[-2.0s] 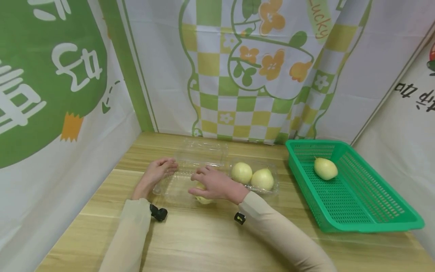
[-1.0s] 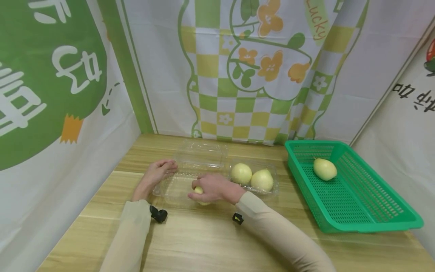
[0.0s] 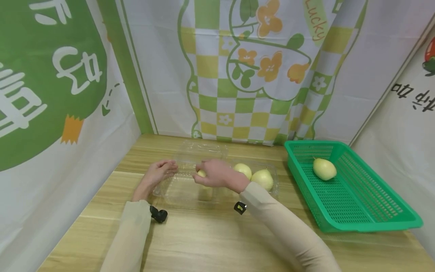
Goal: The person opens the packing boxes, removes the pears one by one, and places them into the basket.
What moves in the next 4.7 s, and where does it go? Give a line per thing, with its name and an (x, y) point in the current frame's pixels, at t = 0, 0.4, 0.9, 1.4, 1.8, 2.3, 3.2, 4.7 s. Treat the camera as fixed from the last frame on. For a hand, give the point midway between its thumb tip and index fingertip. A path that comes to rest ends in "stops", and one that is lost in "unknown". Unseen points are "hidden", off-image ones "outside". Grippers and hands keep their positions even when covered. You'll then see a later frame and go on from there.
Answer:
pale yellow pear: (205, 178) (211, 172) (231, 160) (256, 151) (279, 154) (302, 155) (310, 163) (313, 175)
right hand: (190, 175) (196, 170) (215, 158) (238, 150) (261, 148) (283, 149) (291, 155) (291, 167)

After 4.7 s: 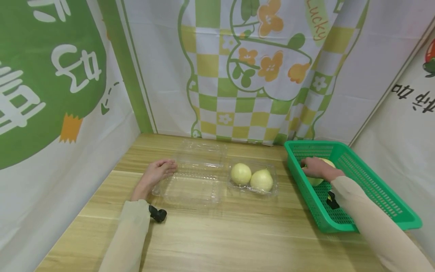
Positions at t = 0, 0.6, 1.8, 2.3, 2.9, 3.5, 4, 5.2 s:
left hand: (169, 161) (168, 160) (165, 160) (156, 149) (185, 147) (212, 158) (225, 167) (231, 178)
right hand: (290, 167) (292, 165) (294, 153) (284, 160) (275, 166) (260, 175) (254, 183) (254, 190)

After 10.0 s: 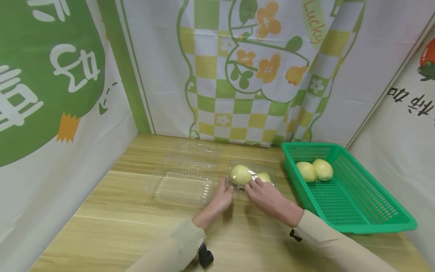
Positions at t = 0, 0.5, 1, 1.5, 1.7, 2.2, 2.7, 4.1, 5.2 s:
right hand: (247, 189) (256, 180) (257, 179) (258, 164) (256, 158) (254, 146) (252, 140) (251, 149) (232, 184)

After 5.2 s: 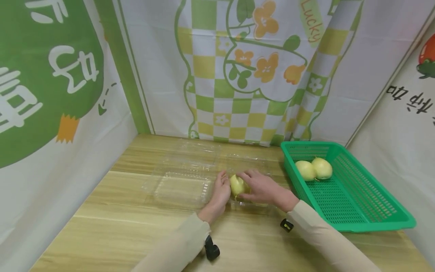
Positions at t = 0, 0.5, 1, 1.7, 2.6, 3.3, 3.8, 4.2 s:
pale yellow pear: (239, 185) (239, 185) (239, 186) (242, 178) (261, 164) (292, 157) (316, 164) (328, 169)
right hand: (231, 184) (228, 186) (227, 187) (232, 181) (246, 167) (276, 160) (298, 163) (309, 168)

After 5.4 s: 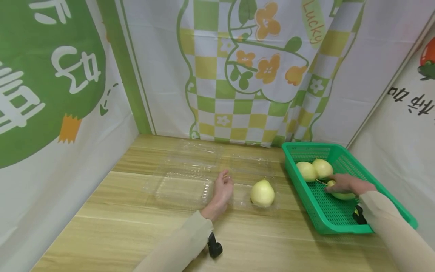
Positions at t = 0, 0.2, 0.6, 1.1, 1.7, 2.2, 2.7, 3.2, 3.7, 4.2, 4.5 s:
right hand: (318, 183) (318, 184) (319, 176) (313, 166) (297, 158) (287, 159) (271, 165) (258, 174) (249, 180) (243, 185) (244, 186)

